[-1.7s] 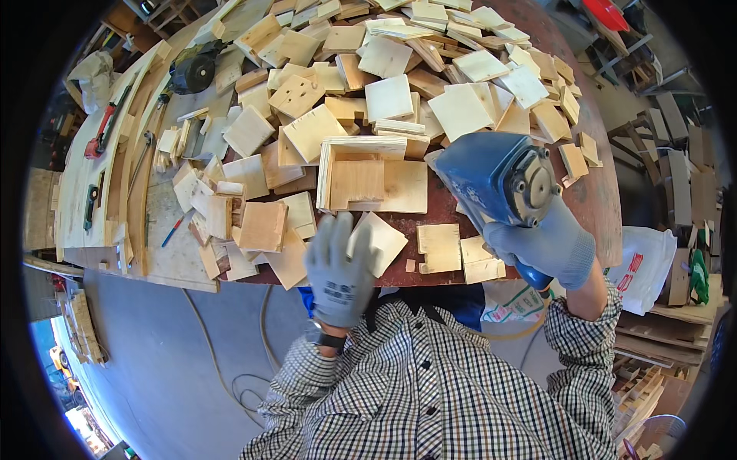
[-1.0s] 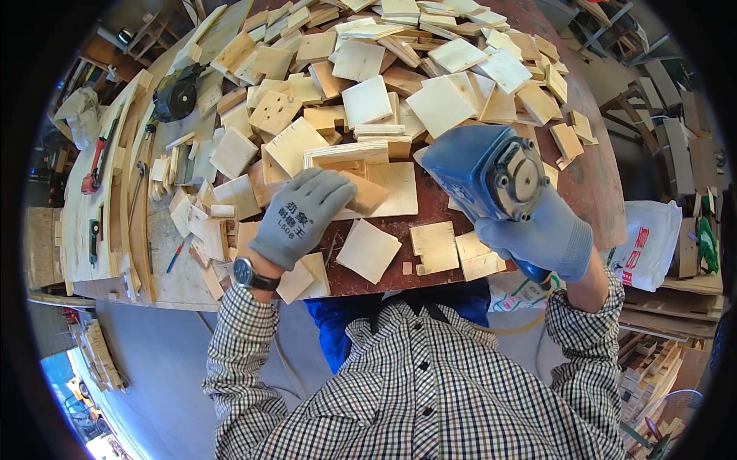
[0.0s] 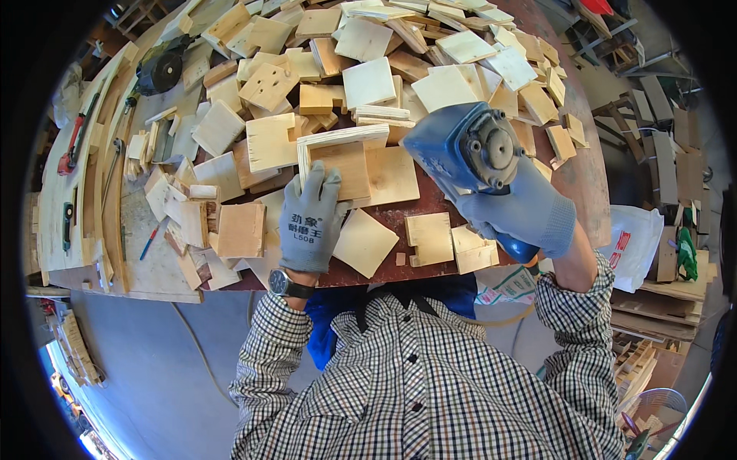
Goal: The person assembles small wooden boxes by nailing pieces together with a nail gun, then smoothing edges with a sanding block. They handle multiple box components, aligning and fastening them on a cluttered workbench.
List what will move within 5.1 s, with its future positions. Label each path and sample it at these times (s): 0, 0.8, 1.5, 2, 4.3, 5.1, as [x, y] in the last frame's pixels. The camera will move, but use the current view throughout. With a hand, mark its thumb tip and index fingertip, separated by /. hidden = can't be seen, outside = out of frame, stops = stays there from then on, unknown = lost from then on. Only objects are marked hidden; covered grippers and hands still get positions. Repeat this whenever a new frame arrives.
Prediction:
blue pneumatic nail gun: [466, 155] [431, 149] [403, 139] [405, 140] [368, 168] [427, 153]
layered block of wood squares: [343, 172] [345, 175] [343, 177] [350, 178] [328, 181] [346, 196]
left hand: [339, 205]/[335, 172] [354, 209]/[337, 183] [361, 209]/[341, 187] [365, 209]/[345, 187] [363, 201]/[296, 170] [356, 239]/[322, 207]
right hand: [459, 208]/[455, 187] [434, 201]/[441, 201] [407, 192]/[406, 182] [409, 193]/[407, 180] [383, 216]/[394, 211] [426, 221]/[432, 212]

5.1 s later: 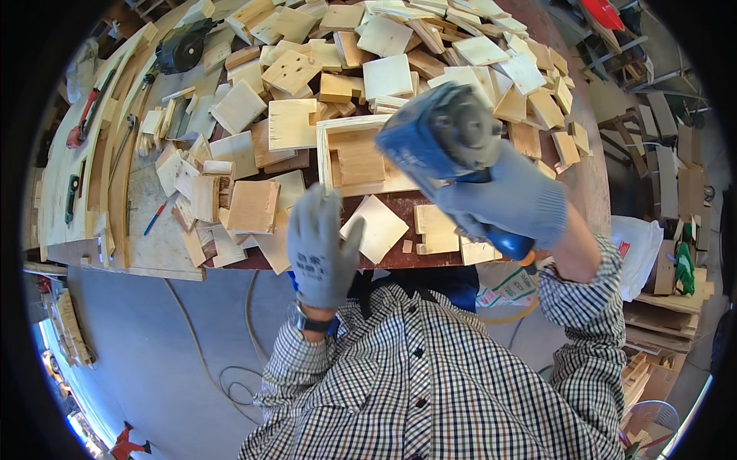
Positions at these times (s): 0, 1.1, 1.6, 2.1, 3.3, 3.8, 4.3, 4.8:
blue pneumatic nail gun: [443, 140] [523, 208] [516, 205] [516, 202] [524, 190] [513, 183] [502, 173] [470, 147]
left hand: [365, 225]/[334, 190] [349, 186]/[350, 145] [342, 189]/[339, 154] [336, 187]/[333, 156] [340, 199]/[305, 151] [362, 184]/[343, 152] [363, 183]/[344, 151] [355, 190]/[345, 152]
right hand: [440, 204]/[445, 198] [506, 247]/[519, 235] [499, 246]/[509, 233] [498, 243]/[509, 226] [503, 230]/[509, 224] [496, 227]/[500, 210] [487, 217]/[488, 203] [462, 198]/[458, 175]

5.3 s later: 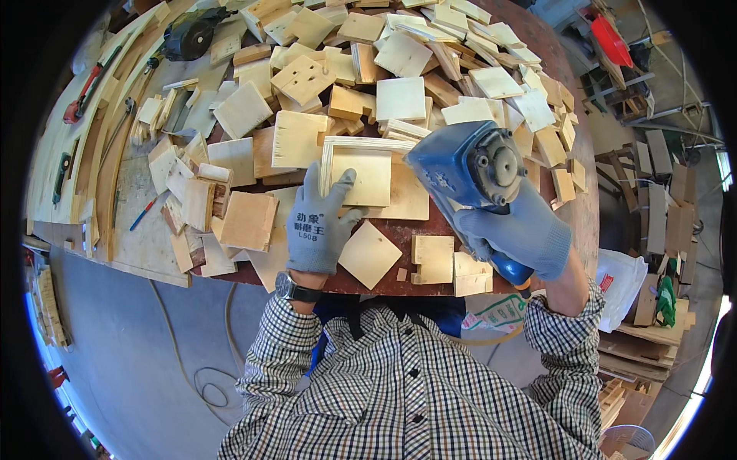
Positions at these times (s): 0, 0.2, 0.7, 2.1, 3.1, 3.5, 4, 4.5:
blue pneumatic nail gun: [470, 170] [450, 159] [429, 148] [394, 175] [402, 177] [521, 250] [502, 261] [490, 261]
pale wood square with small knot: [370, 255] [370, 255] [370, 255] [370, 255] [370, 255] [377, 251] [382, 263] [370, 174]
left hand: [361, 212]/[351, 172] [367, 211]/[353, 172] [368, 213]/[354, 173] [368, 213]/[344, 163] [365, 213]/[316, 165] [392, 279]/[361, 241] [389, 291]/[365, 245] [354, 204]/[364, 156]
right hand: [460, 223]/[457, 205] [443, 204]/[447, 205] [428, 189]/[433, 194] [403, 226]/[409, 223] [410, 221]/[416, 224] [494, 293]/[505, 274] [480, 301]/[491, 288] [476, 303]/[486, 286]

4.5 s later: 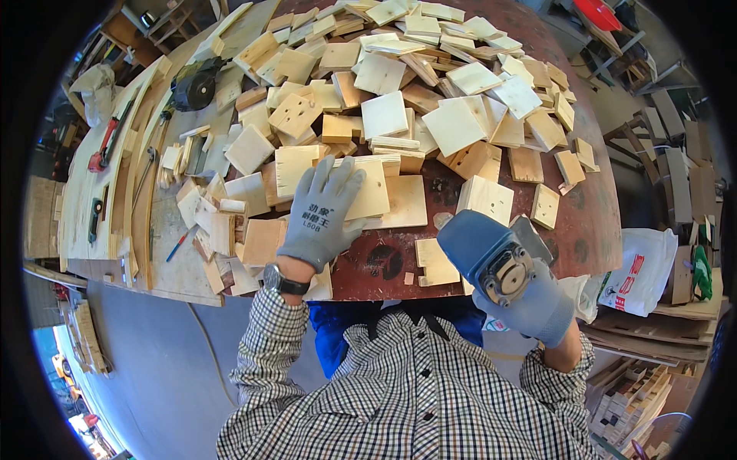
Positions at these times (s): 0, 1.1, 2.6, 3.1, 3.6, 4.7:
blue pneumatic nail gun: [486, 255] [482, 259] [450, 180] [418, 151] [417, 145] [374, 171]
layered block of wood squares: [368, 219] [368, 219] [364, 198] [367, 196] [361, 196] [348, 195]
pale wood square with small knot: [364, 190] [365, 191] [357, 191] [359, 191] [355, 191] [343, 192]
left hand: [358, 219]/[358, 174] [354, 217]/[361, 186] [373, 222]/[355, 193] [378, 222]/[359, 194] [376, 218]/[334, 165] [381, 218]/[326, 168]
right hand: [476, 299]/[486, 282] [477, 300]/[479, 264] [440, 221]/[445, 217] [417, 194]/[420, 184] [421, 186]/[421, 178] [389, 219]/[393, 205]

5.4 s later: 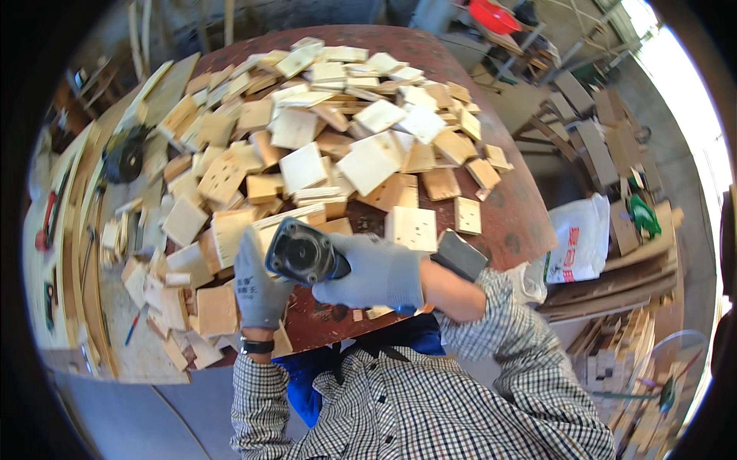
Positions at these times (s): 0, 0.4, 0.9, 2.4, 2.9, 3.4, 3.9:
blue pneumatic nail gun: [309, 255] [506, 183] [476, 193] [473, 207] stops
dark sanding block: [461, 254] [461, 254] [461, 254] [453, 249] [433, 289] [364, 346] [334, 301]
layered block of wood squares: [285, 251] [290, 250] [290, 250] [330, 310] [322, 316] [315, 340] [314, 345]
left hand: [293, 269]/[249, 232] [288, 271]/[257, 235] [342, 326]/[338, 301] [304, 335]/[330, 324] [329, 344]/[290, 297] [284, 343]/[286, 317] [292, 377]/[289, 323]
right hand: [318, 292]/[324, 274] [484, 216]/[482, 207] [470, 209]/[490, 181] [446, 265]/[464, 232] [435, 315]/[425, 265] [372, 376]/[353, 339] [345, 346]/[329, 306]

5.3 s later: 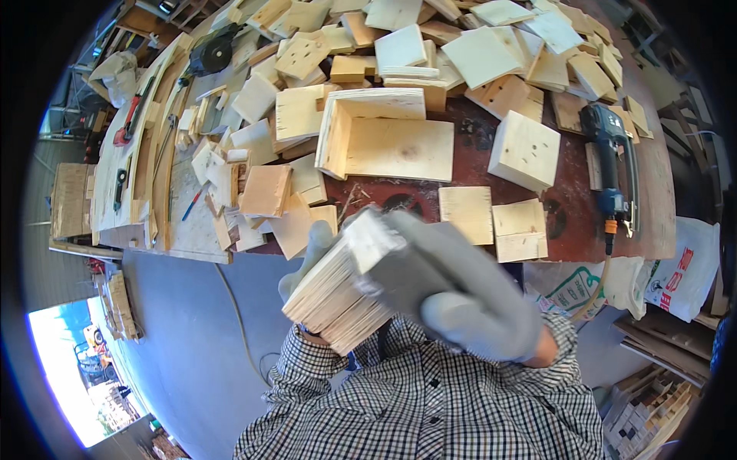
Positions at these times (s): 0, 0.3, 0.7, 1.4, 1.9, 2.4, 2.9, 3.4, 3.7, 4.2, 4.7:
dark sanding block: [397, 262] [382, 228] [407, 206] [366, 242] [338, 196] [347, 233] [353, 239] [362, 227] [432, 123] [365, 221] [358, 169]
layered block of wood squares: [336, 299] [348, 298] [342, 229] [341, 213] [362, 261] [365, 266] [368, 270] [372, 274] [364, 226] [340, 189] [349, 221]
left hand: [303, 249]/[329, 228] [300, 248]/[332, 208] [310, 277]/[294, 207] [282, 217]/[362, 191] [296, 235]/[343, 201] [323, 243]/[364, 206] [386, 266]/[366, 211] [343, 234]/[387, 210] [324, 209]/[380, 197] [300, 210]/[359, 178] [305, 210]/[364, 182]
right hand: [438, 305]/[404, 222] [402, 257]/[398, 189] [412, 225]/[425, 156] [390, 287]/[354, 243] [364, 240]/[335, 174] [365, 286]/[336, 239] [373, 295]/[343, 245] [389, 255]/[361, 207] [449, 158]/[452, 78] [383, 259]/[370, 213] [380, 219]/[373, 163]

